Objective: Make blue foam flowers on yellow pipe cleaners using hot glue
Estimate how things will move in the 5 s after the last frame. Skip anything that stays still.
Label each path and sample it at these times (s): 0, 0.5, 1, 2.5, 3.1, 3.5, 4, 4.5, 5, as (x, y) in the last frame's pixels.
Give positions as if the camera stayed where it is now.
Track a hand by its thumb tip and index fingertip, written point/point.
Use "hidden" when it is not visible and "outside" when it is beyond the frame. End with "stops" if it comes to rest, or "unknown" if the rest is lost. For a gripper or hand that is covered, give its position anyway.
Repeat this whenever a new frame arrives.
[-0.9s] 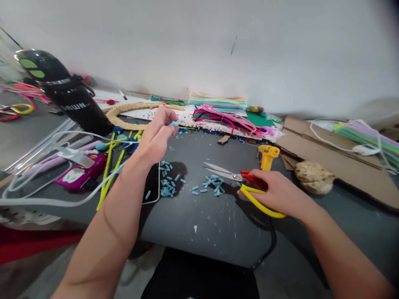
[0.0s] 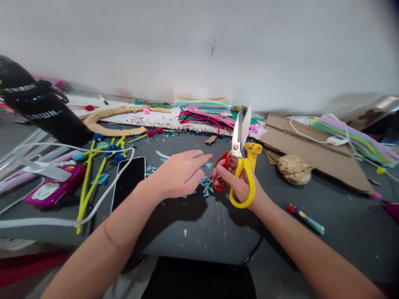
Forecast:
red and yellow handled scissors: (237, 158) (238, 158) (240, 158) (237, 160) (244, 158) (236, 167) (224, 176) stops
bunch of light blue foam strips: (165, 156) (172, 162) (170, 166) (171, 166) (215, 172) (187, 133) (196, 136) (199, 138) (201, 140)
left hand: (201, 168)/(213, 160) (211, 175)/(216, 175) (213, 178)/(209, 180) (211, 178)/(208, 182) (209, 171)/(204, 178) (183, 138)/(185, 146) (190, 141)/(193, 149) (194, 143)/(195, 152) (196, 146)/(197, 156)

